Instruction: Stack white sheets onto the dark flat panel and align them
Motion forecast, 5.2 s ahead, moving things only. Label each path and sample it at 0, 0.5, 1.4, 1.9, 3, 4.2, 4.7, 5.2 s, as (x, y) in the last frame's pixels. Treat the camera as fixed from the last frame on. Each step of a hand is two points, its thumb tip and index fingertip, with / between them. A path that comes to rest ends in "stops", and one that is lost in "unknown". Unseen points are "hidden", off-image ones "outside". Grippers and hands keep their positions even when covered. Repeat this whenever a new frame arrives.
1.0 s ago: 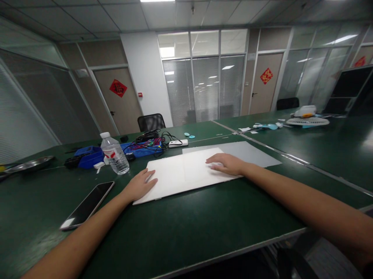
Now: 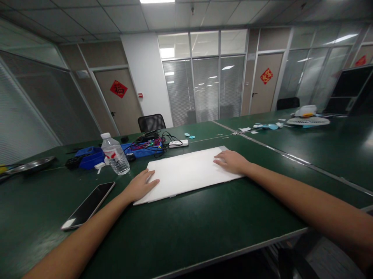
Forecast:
dark flat panel: hidden hidden hidden (194, 172) (193, 154) (255, 143) (276, 137) (269, 139)
translucent white sheet: (194, 171) (190, 172) (190, 173) (191, 162) hidden hidden hidden hidden
left hand: (158, 180)/(154, 172) (150, 180)/(151, 171) (153, 177)/(154, 170) (153, 179)/(155, 171) (148, 169)/(151, 166) (155, 174)/(155, 171) stops
right hand: (214, 161)/(214, 159) (216, 160)/(216, 160) (223, 157)/(223, 151) (228, 145)/(226, 138) (234, 142)/(243, 127) (260, 134)/(261, 130) (276, 128)/(275, 125) (263, 126)/(262, 121)

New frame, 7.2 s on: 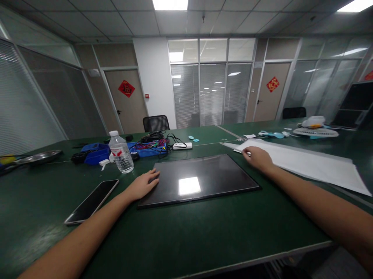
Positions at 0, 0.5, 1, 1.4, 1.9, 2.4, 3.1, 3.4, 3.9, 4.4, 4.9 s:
translucent white sheet: (294, 158) (220, 170) (205, 176) (196, 179) (196, 178) (196, 178) (196, 178) (196, 178) hidden hidden hidden
translucent white sheet: hidden (300, 161) (300, 161) (300, 161) (300, 161) (292, 162) (225, 172) (220, 172) (197, 179) stops
right hand: (243, 154)/(243, 154) (212, 181)/(207, 179) unknown

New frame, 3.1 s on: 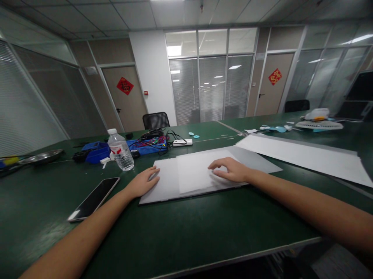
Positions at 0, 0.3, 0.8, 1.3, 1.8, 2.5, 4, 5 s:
translucent white sheet: (224, 167) (220, 168) (197, 175) (196, 174) (196, 174) (196, 174) hidden hidden
translucent white sheet: (303, 154) (303, 154) (303, 154) (303, 154) (300, 158) (288, 163) (205, 172) (197, 175)
right hand: (214, 173)/(209, 170) (227, 156)/(229, 157) (217, 167)/(216, 165) (239, 152)/(238, 146) (249, 151)/(249, 151) (247, 146)/(248, 148) (220, 163)/(219, 162) (218, 166)/(216, 166)

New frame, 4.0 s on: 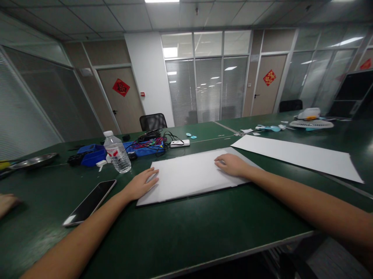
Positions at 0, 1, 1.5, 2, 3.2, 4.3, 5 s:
opaque white sheet: (296, 155) (296, 155) (296, 155) (290, 155) (225, 161) (194, 172) (195, 174)
translucent white sheet: (201, 172) (194, 175) (194, 176) (192, 175) (192, 175) hidden hidden
right hand: (216, 163)/(215, 162) (214, 166)/(212, 166) (220, 160)/(218, 157) (244, 150)/(246, 146) (236, 152)/(239, 149) (219, 165)/(217, 161) (220, 162)/(219, 162)

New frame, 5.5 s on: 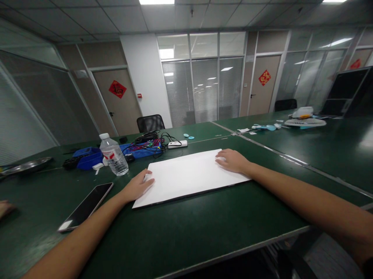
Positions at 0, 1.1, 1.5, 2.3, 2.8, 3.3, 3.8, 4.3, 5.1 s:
dark flat panel: hidden (195, 185) (192, 177) (191, 153) (185, 168) (230, 153) (275, 143) (271, 139) (227, 160)
opaque white sheet: (189, 176) (192, 166) (189, 164) (187, 162) (186, 160) hidden hidden hidden (289, 156)
left hand: (153, 179)/(152, 173) (153, 180)/(152, 171) (145, 174)/(151, 170) (146, 168)/(147, 169) (150, 176)/(151, 169) (152, 178)/(151, 174) (153, 178)/(152, 175) (152, 178)/(152, 175) (148, 171)/(150, 171)
right hand: (217, 160)/(217, 158) (228, 149)/(226, 138) (226, 148)/(225, 147) unknown

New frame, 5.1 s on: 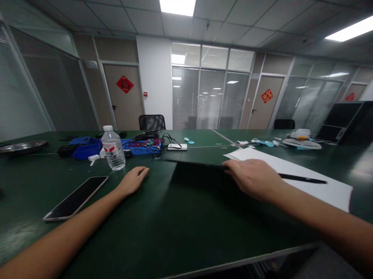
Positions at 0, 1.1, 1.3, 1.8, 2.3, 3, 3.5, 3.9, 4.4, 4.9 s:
dark flat panel: (233, 168) (196, 185) (197, 186) (192, 181) (158, 186) (158, 186) (158, 186) hidden hidden hidden
opaque white sheet: (288, 171) (288, 171) (288, 175) (281, 172) (225, 175) (202, 180) (189, 181) (185, 181) stops
translucent white sheet: hidden hidden hidden hidden (293, 176) (293, 176) (293, 176) (290, 176) (292, 175) (265, 169)
left hand: (148, 169)/(149, 170) (156, 182)/(151, 174) (156, 183)/(152, 174) (156, 179)/(147, 171) (155, 179)/(148, 172) (154, 177)/(148, 171) unknown
right hand: (229, 172)/(227, 167) (235, 160)/(240, 159) (236, 161)/(237, 162) (232, 158)/(233, 159) (201, 189)/(196, 186) (211, 174)/(208, 172) (228, 163)/(226, 156) (242, 162)/(245, 162) (248, 160)/(248, 161) (224, 162)/(224, 164)

